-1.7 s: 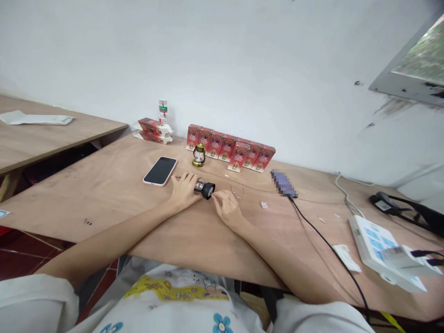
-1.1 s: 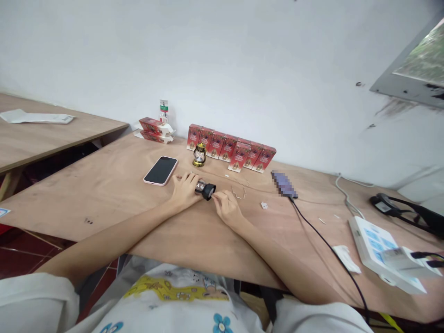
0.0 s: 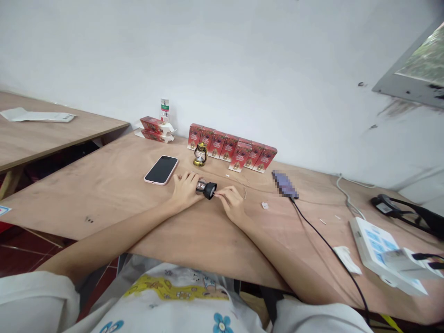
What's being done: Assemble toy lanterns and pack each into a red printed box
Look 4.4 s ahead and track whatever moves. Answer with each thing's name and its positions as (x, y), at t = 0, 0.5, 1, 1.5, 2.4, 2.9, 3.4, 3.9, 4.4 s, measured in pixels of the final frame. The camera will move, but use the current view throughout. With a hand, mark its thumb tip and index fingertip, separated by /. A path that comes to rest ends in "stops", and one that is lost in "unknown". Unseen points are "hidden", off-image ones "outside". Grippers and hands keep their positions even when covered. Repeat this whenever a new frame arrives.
black toy lantern: (205, 189) (205, 188) (204, 189) (205, 190) (206, 191) (206, 190) (209, 190) (207, 192) (220, 187)
left hand: (204, 193)/(203, 179) (204, 193)/(202, 180) (205, 193)/(203, 180) (204, 194)/(203, 181) (205, 195)/(202, 182) (204, 193)/(202, 181) (204, 195)/(210, 177) (204, 190)/(215, 181) (184, 163)/(196, 156)
right hand: (218, 194)/(213, 196) (218, 195)/(212, 197) (218, 196)/(210, 198) (218, 196)/(211, 199) (218, 195)/(213, 200) (217, 195)/(213, 199) (205, 205)/(214, 181) (208, 205)/(214, 182) (211, 194)/(221, 181)

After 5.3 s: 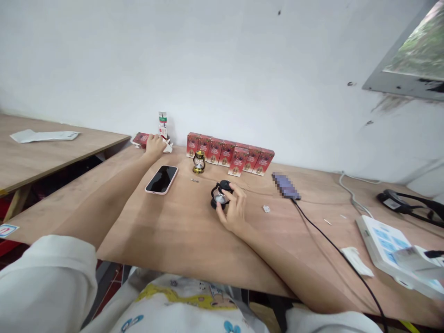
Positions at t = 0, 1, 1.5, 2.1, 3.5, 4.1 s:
red printed box: (146, 140) (184, 197) (187, 198) (184, 200) (183, 198) (186, 198)
left hand: (163, 146)/(165, 148) (177, 215)/(192, 220) (194, 228)/(202, 226) (194, 225)/(199, 226) (187, 216)/(194, 211) (191, 216)/(194, 213)
right hand: (219, 203)/(221, 191) (200, 220)/(201, 200) (201, 220)/(198, 207) (205, 217)/(195, 207) (204, 212)/(202, 215) (206, 217)/(202, 204)

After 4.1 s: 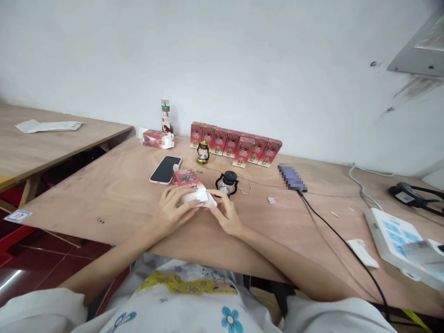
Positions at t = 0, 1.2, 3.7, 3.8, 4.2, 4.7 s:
black toy lantern: (227, 184) (227, 184) (225, 146) (233, 144) (225, 179) (225, 181)
red printed box: (191, 187) (192, 187) (200, 173) (193, 164) (181, 159) (179, 159)
left hand: (195, 206)/(198, 202) (198, 208)/(201, 203) (203, 183)/(192, 157) (200, 179)/(189, 153) (203, 182)/(191, 162) (196, 173)/(193, 159)
right hand: (210, 206)/(205, 193) (203, 208)/(206, 201) (222, 146)/(236, 125) (224, 148)/(239, 124) (218, 183)/(223, 167) (245, 174)/(253, 166)

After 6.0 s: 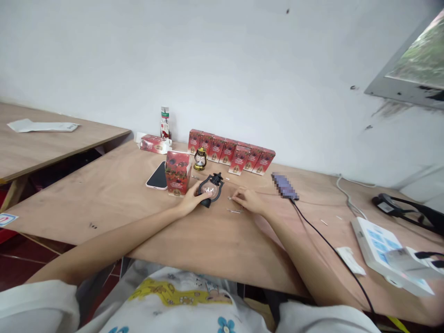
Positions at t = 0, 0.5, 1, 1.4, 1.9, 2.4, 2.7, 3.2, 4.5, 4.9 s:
thin wire lantern handle: (234, 198) (243, 186) (236, 187) (230, 189) (229, 192) (228, 193) (228, 193) (227, 193) (225, 198) hidden
left hand: (213, 194)/(210, 184) (208, 191)/(209, 182) (209, 196)/(207, 185) (204, 189)/(200, 186) (205, 190)/(200, 187) (205, 190)/(200, 186) (206, 191)/(201, 187) (204, 191)/(200, 188) (207, 197)/(202, 190) (210, 199)/(205, 188)
right hand: (232, 198)/(233, 201) (242, 186)/(241, 187) (217, 203)/(220, 194) (227, 192)/(234, 181) (221, 200)/(223, 187) (222, 200)/(225, 186) (221, 199)/(225, 185) (221, 201)/(222, 185) (218, 206)/(218, 189) (225, 198)/(224, 184)

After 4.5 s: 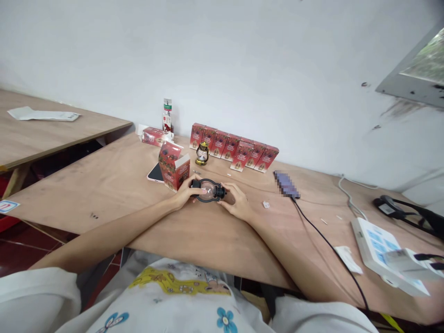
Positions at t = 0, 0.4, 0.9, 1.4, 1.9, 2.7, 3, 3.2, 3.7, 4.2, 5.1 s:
black toy lantern: (208, 191) (210, 186) (214, 183) (221, 191) (237, 179) (223, 162) (220, 166) (217, 168) (214, 174) (210, 185) hidden
red printed box: (174, 166) (174, 166) (174, 166) (174, 166) (179, 172) (209, 191) (206, 192) (205, 193) stops
left hand: (208, 191)/(203, 185) (211, 194)/(206, 183) (213, 192)/(206, 186) (211, 196)/(213, 184) (182, 163)/(184, 160) (197, 183)/(192, 192) (194, 179)/(190, 185) (192, 179)/(190, 182) (199, 180)/(198, 184) (200, 179)/(201, 179) (199, 178)/(208, 175)
right hand: (219, 201)/(219, 184) (226, 193)/(225, 179) (219, 207)/(216, 198) (222, 191)/(227, 180) (249, 170)/(235, 171) (225, 173)/(221, 151) (218, 173)/(220, 153) (215, 174)/(223, 158) (208, 188)/(214, 163) (217, 176)/(209, 168) (216, 182)/(201, 172)

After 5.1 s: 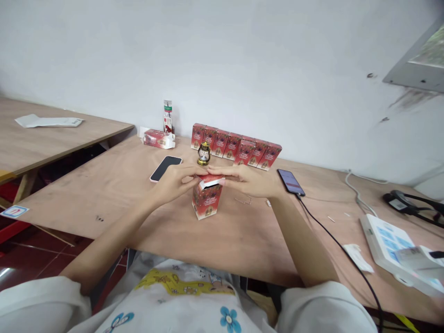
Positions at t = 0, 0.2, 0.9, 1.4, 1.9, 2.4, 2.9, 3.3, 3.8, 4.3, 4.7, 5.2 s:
red printed box: (207, 197) (207, 196) (206, 199) (215, 195) (239, 180) (257, 159) stops
gold toy lantern: (204, 154) (204, 154) (204, 154) (204, 154) (204, 154) (204, 154) (204, 154) (204, 154) (214, 151) (211, 174) (219, 175) (210, 176)
left hand: (202, 179)/(210, 176) (200, 182)/(210, 174) (203, 194)/(212, 183) (200, 198)/(213, 184) (205, 199)/(206, 173) (205, 220)/(201, 192) (207, 216)/(210, 193) (227, 209)/(225, 190) (206, 177)/(207, 174) (198, 171)/(201, 174) (207, 170)/(208, 173) (208, 172)/(211, 175)
right hand: (218, 182)/(203, 173) (217, 179)/(201, 171) (218, 204)/(201, 183) (232, 162)/(223, 160) (240, 184)/(232, 157) (258, 166)/(263, 148) (252, 158)/(254, 142) (203, 154)/(189, 153) (218, 159)/(220, 149) (210, 181)/(214, 168) (214, 182)/(221, 166) (203, 189)/(212, 167)

